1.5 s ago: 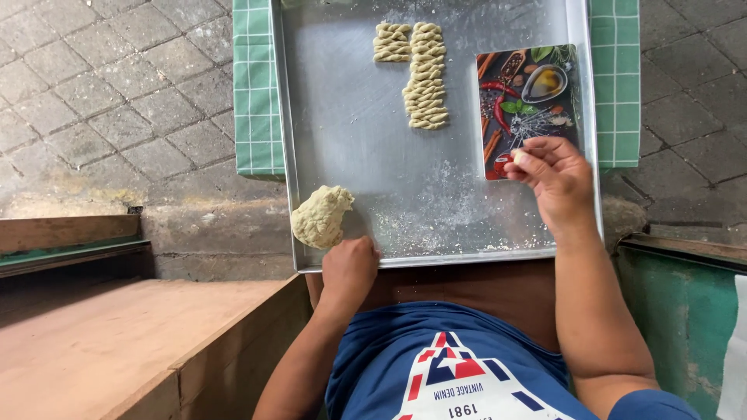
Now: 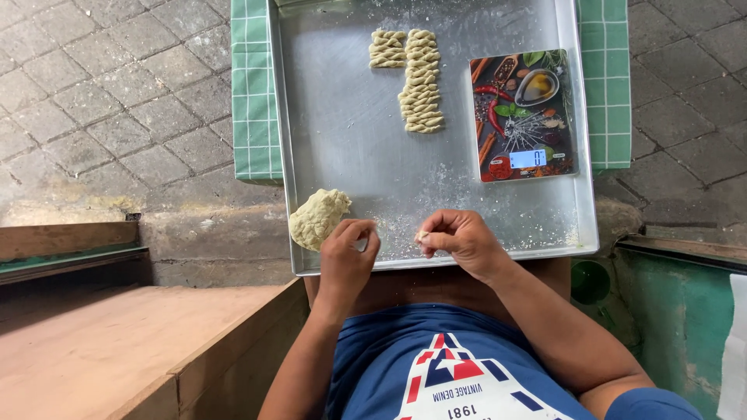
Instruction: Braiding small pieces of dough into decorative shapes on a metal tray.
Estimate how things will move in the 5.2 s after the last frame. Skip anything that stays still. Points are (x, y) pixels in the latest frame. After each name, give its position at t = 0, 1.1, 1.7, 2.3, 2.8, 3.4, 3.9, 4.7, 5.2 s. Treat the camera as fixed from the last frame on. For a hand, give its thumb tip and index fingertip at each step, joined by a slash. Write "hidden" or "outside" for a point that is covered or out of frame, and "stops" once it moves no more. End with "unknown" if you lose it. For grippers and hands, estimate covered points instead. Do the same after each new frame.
small piece of pale dough: (421, 237) (415, 229) (416, 245) (421, 233) (459, 192) (501, 146) (532, 118) stops
left hand: (373, 231)/(375, 229) (415, 234)/(415, 227) (419, 245)/(402, 221) (427, 236)/(421, 228) (422, 232)/(420, 234) (409, 236)/(395, 213) (364, 242)/(363, 227) (363, 231)/(363, 231) (363, 231)/(364, 224)
right hand: (420, 241)/(422, 234) (415, 232)/(411, 229) (416, 249)/(414, 238) (422, 225)/(415, 227) (416, 229)/(403, 226) (504, 143)/(502, 147) (578, 114)/(584, 105) (596, 143)/(602, 135) (573, 139)/(579, 128)

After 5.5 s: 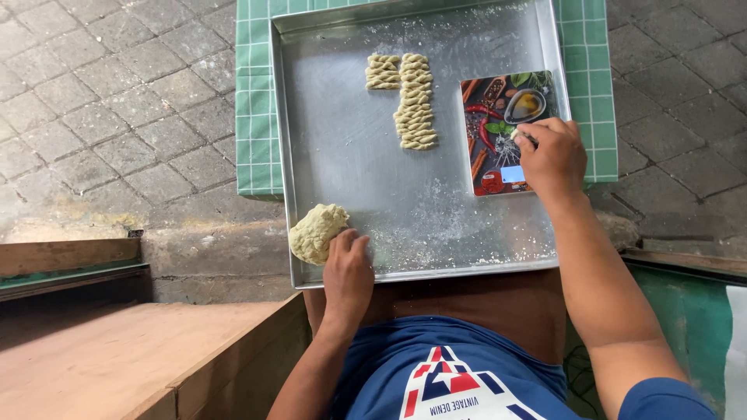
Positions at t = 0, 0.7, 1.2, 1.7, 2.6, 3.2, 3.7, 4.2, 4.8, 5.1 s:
small piece of pale dough: (516, 134) (470, 197) (431, 250) (421, 245) hidden hidden (416, 244) (420, 241) (420, 241) (414, 242)
left hand: (365, 253)/(366, 242) (432, 239)/(429, 228) (443, 256)/(434, 228) (437, 248)/(427, 233) (426, 240)/(421, 236) (419, 242)/(419, 239) (430, 253)/(417, 220) (426, 253)/(421, 224) (425, 247)/(421, 231) (420, 242)/(417, 234)
right hand: (520, 139)/(522, 130) (425, 233)/(424, 232) (424, 237)/(426, 253) (419, 227)/(408, 254) (411, 240)/(399, 242) (417, 239)/(395, 247) (419, 238)/(418, 255) (423, 237)/(421, 252) (419, 237)/(419, 256) (419, 235)/(403, 246)

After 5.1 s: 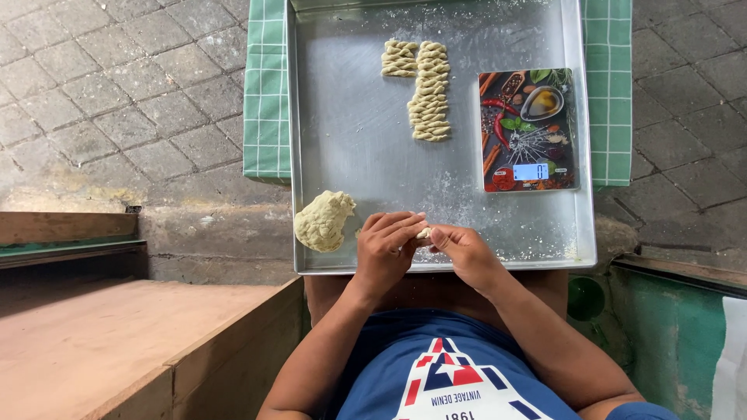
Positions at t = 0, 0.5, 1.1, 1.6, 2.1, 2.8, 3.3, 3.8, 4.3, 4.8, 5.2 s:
left hand: (430, 235)/(427, 226) (431, 238)/(435, 225) (437, 247)/(435, 219) (428, 233)/(432, 233) (432, 233)/(437, 226) (439, 250)/(423, 204) (430, 228)/(431, 228) (433, 234)/(432, 218) (423, 225)/(429, 221) (429, 230)/(429, 220) (431, 232)/(423, 214)
right hand: (430, 227)/(411, 237) (425, 233)/(415, 251) (426, 228)/(430, 250) (415, 239)/(413, 246) (424, 231)/(416, 247) (432, 224)/(426, 229) (426, 228)/(410, 233) (422, 221)/(411, 234) (418, 232)/(409, 227) (424, 222)/(406, 233) (423, 227)/(415, 226)

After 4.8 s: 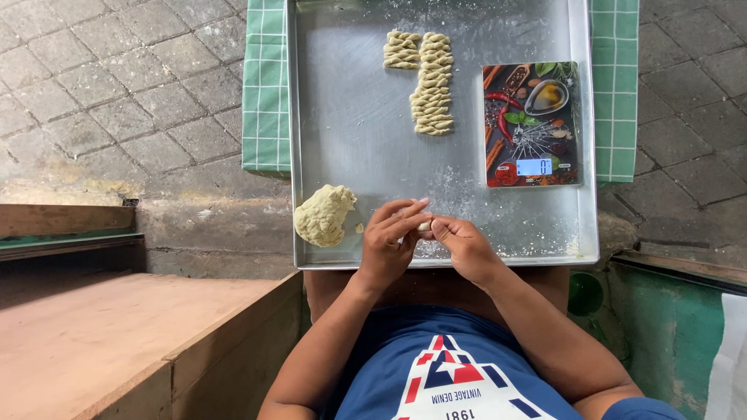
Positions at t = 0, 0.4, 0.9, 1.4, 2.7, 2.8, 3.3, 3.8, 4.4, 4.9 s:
left hand: (431, 226)/(432, 215) (433, 228)/(426, 208) (435, 231)/(426, 225) (399, 207)/(418, 161) (412, 232)/(412, 134) (362, 202)/(377, 121) (384, 233)/(396, 146) (376, 226)/(392, 136) (384, 229)/(402, 134) (355, 224)/(374, 124)
right hand: (427, 217)/(408, 228) (426, 222)/(417, 221) (424, 219)/(417, 237) (406, 250)/(398, 206) (475, 296)/(449, 163) (458, 318)/(444, 174) (483, 274)/(447, 138) (469, 304)/(436, 153) (422, 277)/(441, 138) (454, 284)/(435, 153)

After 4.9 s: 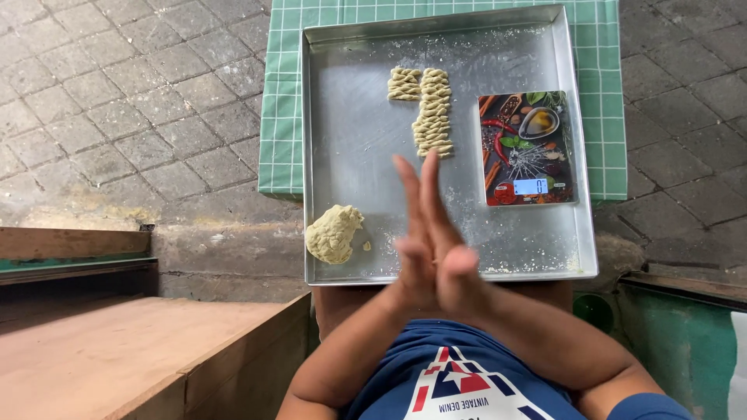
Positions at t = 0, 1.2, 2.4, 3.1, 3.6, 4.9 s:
left hand: (363, 230)/(379, 146) (400, 217)/(373, 187) (414, 239)/(399, 204) (425, 231)/(415, 198) (420, 230)/(415, 197) (417, 224)/(418, 188)
right hand: (449, 277)/(431, 168) (433, 216)/(429, 195) (411, 225)/(412, 191) (425, 220)/(417, 193) (422, 225)/(420, 195) (412, 222)/(417, 186)

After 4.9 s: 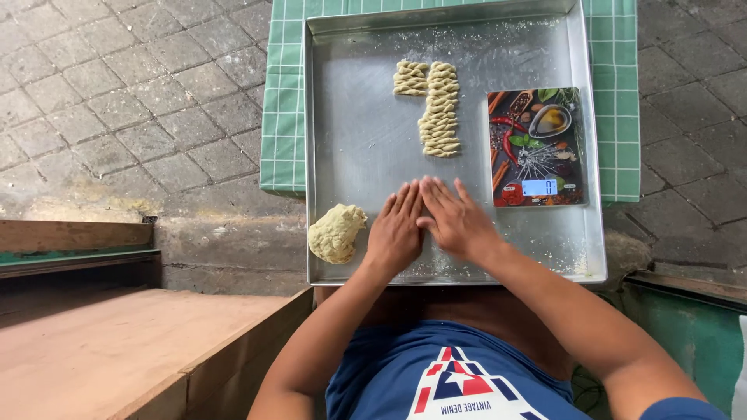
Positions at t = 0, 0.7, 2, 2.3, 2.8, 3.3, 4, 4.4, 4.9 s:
left hand: (420, 225)/(422, 188) (423, 240)/(419, 202) (422, 231)/(422, 193) (417, 234)/(420, 197) (421, 223)/(420, 187) (423, 225)/(422, 191) (416, 204)/(416, 169) (418, 234)/(423, 201) (420, 228)/(427, 197)
right hand: (415, 223)/(421, 186) (433, 226)/(435, 194) (437, 225)/(425, 193) (432, 224)/(427, 191) (430, 219)/(428, 186) (425, 218)/(424, 187) (425, 204)/(422, 170) (431, 230)/(427, 202) (433, 202)/(431, 198)

